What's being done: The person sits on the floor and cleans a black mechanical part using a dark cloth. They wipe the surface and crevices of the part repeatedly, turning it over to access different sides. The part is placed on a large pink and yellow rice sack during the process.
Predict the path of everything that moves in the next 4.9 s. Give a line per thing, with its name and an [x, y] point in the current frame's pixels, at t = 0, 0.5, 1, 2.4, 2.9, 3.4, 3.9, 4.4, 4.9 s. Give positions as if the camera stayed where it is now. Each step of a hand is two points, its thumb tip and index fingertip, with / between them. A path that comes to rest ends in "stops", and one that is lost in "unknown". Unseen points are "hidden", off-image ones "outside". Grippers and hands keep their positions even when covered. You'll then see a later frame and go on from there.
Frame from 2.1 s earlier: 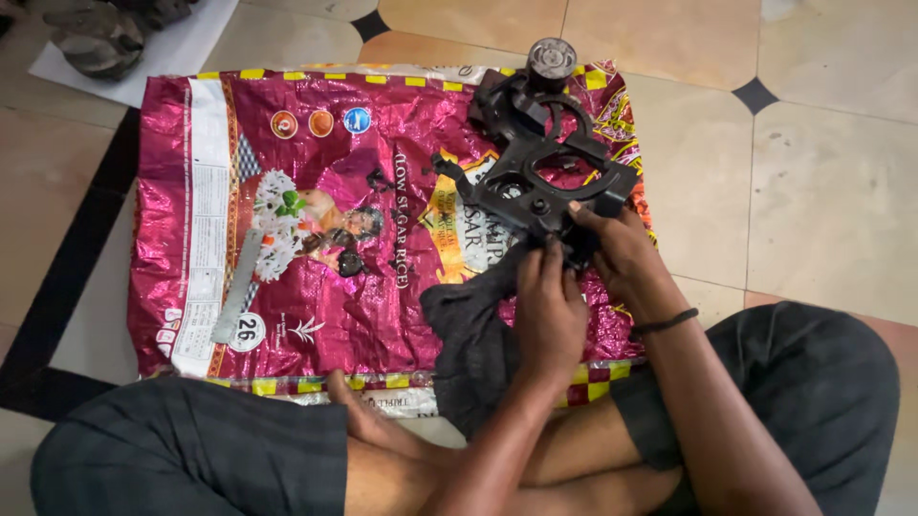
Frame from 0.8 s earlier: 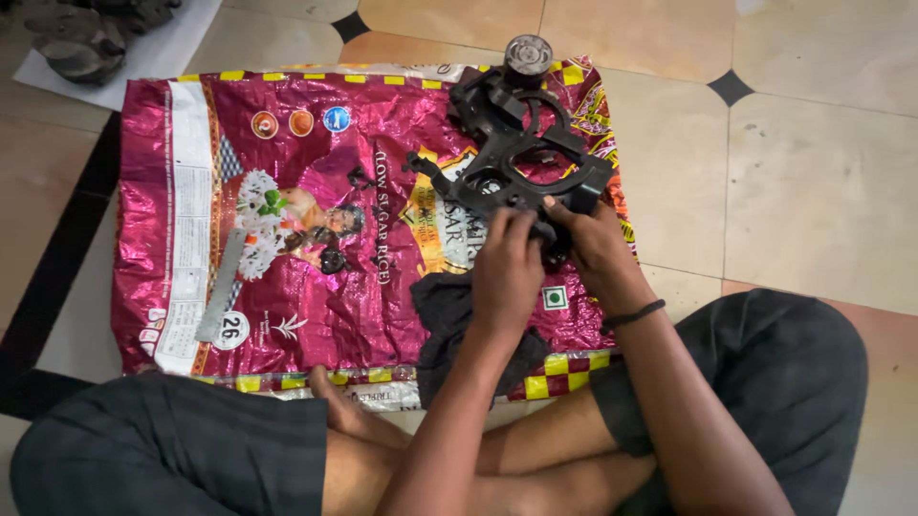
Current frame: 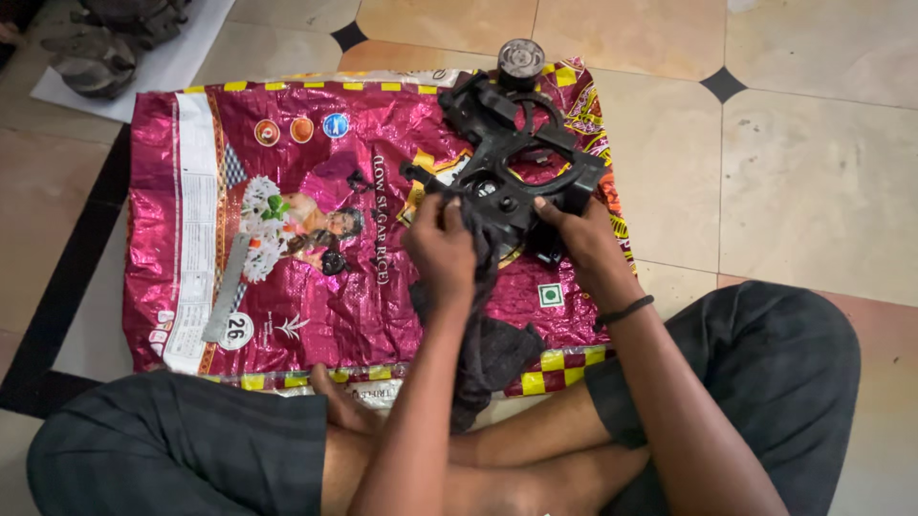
dark cloth: [480, 322] [463, 315] [473, 333] [500, 328] [479, 315] [499, 333] [497, 331] [505, 344] [502, 344]
left hand: [454, 202]/[453, 205] [386, 200]/[413, 223] [475, 248]/[470, 245] [523, 229]/[526, 219] [466, 204]/[468, 196] [529, 215]/[525, 214] [482, 202]/[485, 205] [515, 218]/[513, 203] [483, 202]/[484, 201]
right hand: [539, 202]/[541, 204] [553, 228]/[589, 261] [495, 268]/[496, 264] [530, 236]/[586, 162] [515, 254]/[583, 158] [526, 223]/[579, 158] [515, 242]/[552, 152] [516, 227]/[548, 162] [515, 235]/[546, 161]

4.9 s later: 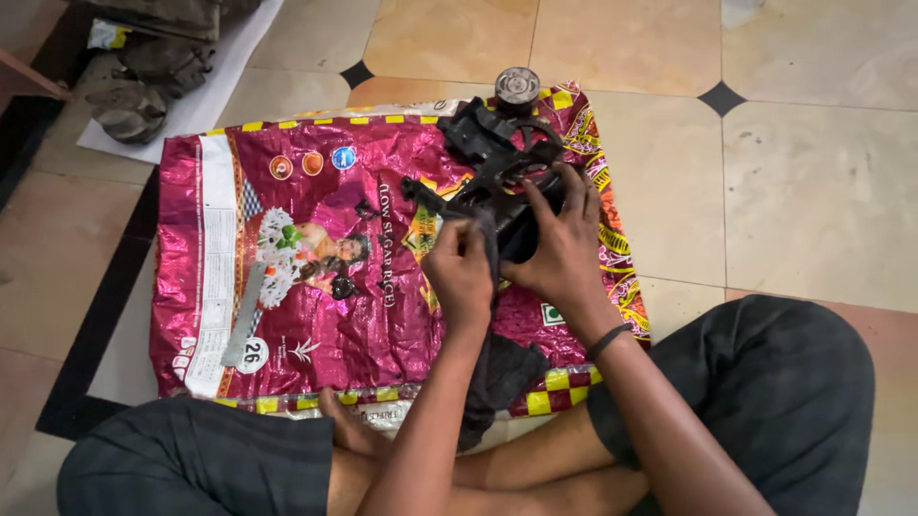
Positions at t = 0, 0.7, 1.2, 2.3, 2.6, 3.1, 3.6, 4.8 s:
dark cloth: [499, 365] [498, 372] [496, 368] [492, 368] [492, 372] [476, 362] [485, 375] [499, 367]
left hand: [473, 227]/[474, 226] [501, 273]/[495, 237] [516, 260]/[502, 225] [492, 249]/[494, 238] [501, 264]/[503, 251] [479, 256]/[484, 243] [487, 254]/[490, 237] [511, 259]/[509, 254]
right hand: [505, 257]/[529, 184] [516, 267]/[564, 182] [510, 266]/[565, 184] [510, 267]/[561, 185] [508, 267]/[558, 189] [513, 273]/[555, 190] [510, 274]/[551, 191] [519, 266]/[576, 175]

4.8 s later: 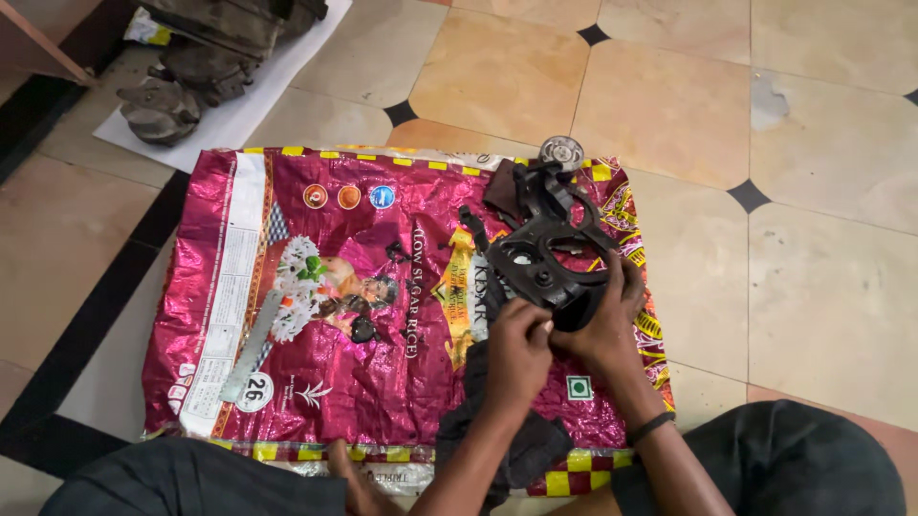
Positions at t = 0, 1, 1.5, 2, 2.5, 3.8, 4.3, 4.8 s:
black mechanical part: [545, 241] [542, 245] [534, 243] [528, 248] stops
dark cloth: [524, 437] [520, 442] [515, 428] [522, 446] [516, 436] [516, 445] [512, 442] [495, 421]
left hand: [547, 326]/[547, 321] [540, 321]/[546, 308] [522, 319]/[526, 312] [538, 338]/[542, 320] [527, 324]/[529, 315] [533, 321]/[531, 315] [534, 316]/[529, 316] [492, 297]/[489, 298]
right hand: [549, 331]/[618, 253] [573, 302]/[613, 279] [572, 303]/[576, 294] stops

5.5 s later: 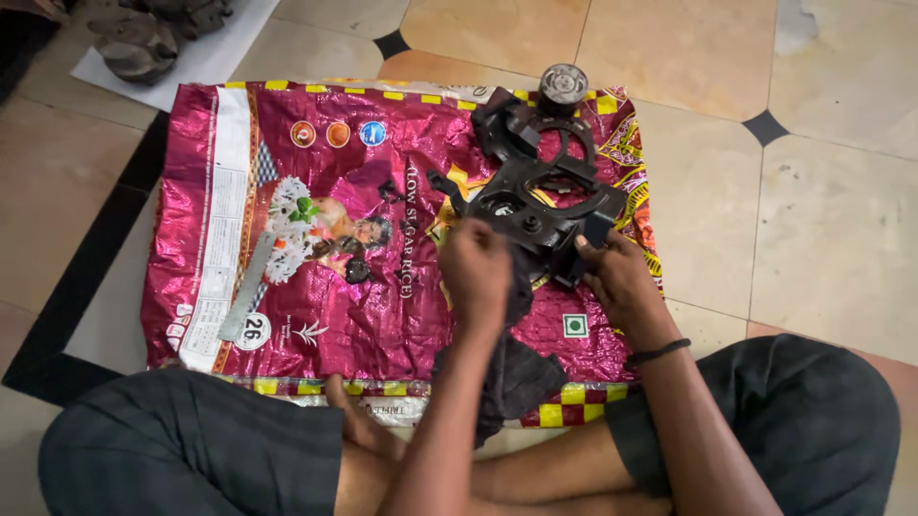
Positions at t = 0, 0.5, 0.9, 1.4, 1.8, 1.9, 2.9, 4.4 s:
black mechanical part: [534, 182] [534, 184] [532, 188] [536, 188] [524, 190] [521, 187] [521, 191] [514, 203]
dark cloth: [514, 361] [515, 376] [518, 385] [521, 374] [501, 364] [497, 360] [516, 336] [476, 353]
left hand: [500, 233]/[497, 236] [500, 264]/[507, 223] [518, 286]/[500, 218] [506, 293]/[517, 256] [515, 228]/[518, 205] [530, 228]/[534, 204] [489, 234]/[489, 234] [514, 244]/[501, 251]
right hand: [582, 240]/[581, 234] [581, 238]/[579, 230] [582, 239]/[578, 231] [585, 237]/[582, 225] [578, 239]/[574, 224] [576, 240]/[571, 228] [554, 250]/[558, 239] [543, 262]/[541, 252]

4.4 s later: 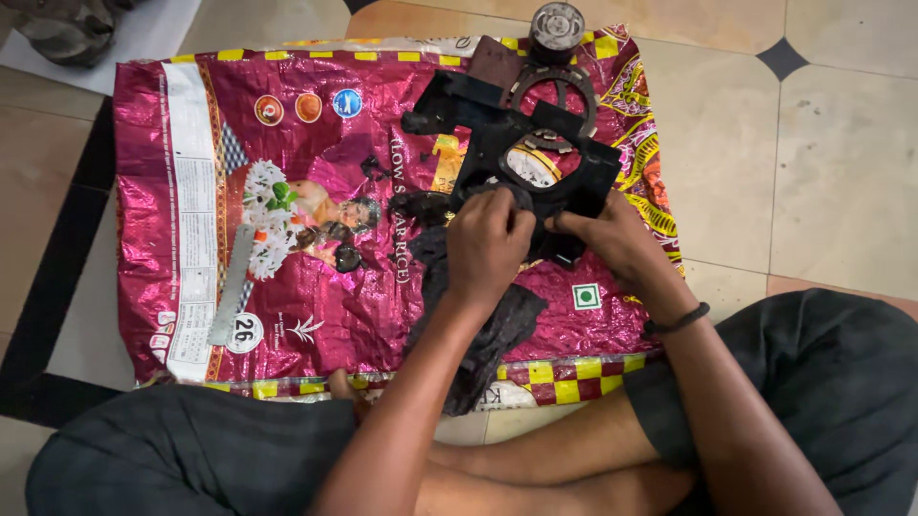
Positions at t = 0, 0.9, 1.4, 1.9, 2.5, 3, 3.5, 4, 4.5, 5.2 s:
dark cloth: [488, 327] [497, 322] [500, 308] [499, 322] [492, 314] [492, 322] [481, 324] [493, 327] [503, 329] [488, 338]
left hand: [520, 206]/[507, 216] [530, 220]/[524, 219] [483, 194]/[480, 196] [524, 216]/[519, 207] [479, 201]/[468, 197] [494, 213]/[511, 196] [462, 219]/[473, 208] [497, 227]/[498, 211] [528, 212]/[535, 194] [518, 256]/[540, 239]
right hand: [553, 223]/[549, 212] [559, 219]/[557, 213] [556, 220]/[554, 214] [556, 220]/[552, 210] [556, 225]/[555, 217] [556, 224]/[555, 209] [553, 220]/[555, 206] [556, 217]/[559, 202] [557, 218]/[555, 203] [576, 187]/[558, 180]

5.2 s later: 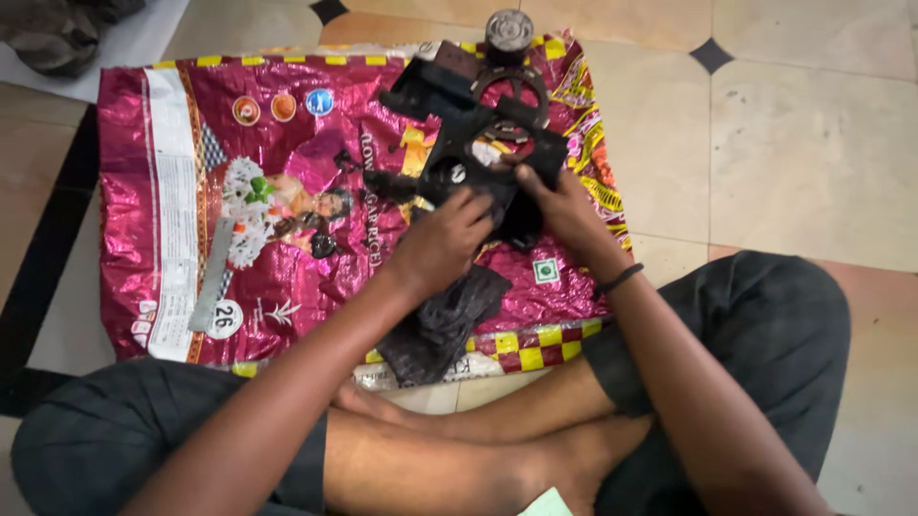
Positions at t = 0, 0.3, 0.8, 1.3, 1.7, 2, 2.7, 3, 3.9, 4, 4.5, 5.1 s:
black mechanical part: [480, 148] [495, 128] [493, 135] [490, 138] [487, 137] [489, 147] [488, 160] [474, 178] stops
dark cloth: [445, 315] [437, 293] [447, 303] [446, 309] [444, 310] [443, 301] [451, 314] [461, 312] [453, 312] [454, 315] [448, 327] [462, 320]
left hand: [470, 237]/[490, 219] [413, 216]/[422, 205] [476, 209]/[494, 194] [467, 237]/[511, 207] [469, 240]/[498, 218] [458, 218]/[459, 205] [488, 255]/[499, 216] [494, 258]/[492, 237] [485, 256]/[496, 236] [485, 256]/[494, 237] [499, 276]/[498, 242] [502, 260]/[495, 248]
right hand: [520, 169]/[505, 165] [544, 146]/[528, 149] [543, 139]/[522, 152] [538, 141]/[529, 160] [535, 144]/[528, 163] [533, 148]/[528, 165] [537, 145]/[526, 166] [526, 155]/[514, 180] [514, 165]/[509, 182] stops

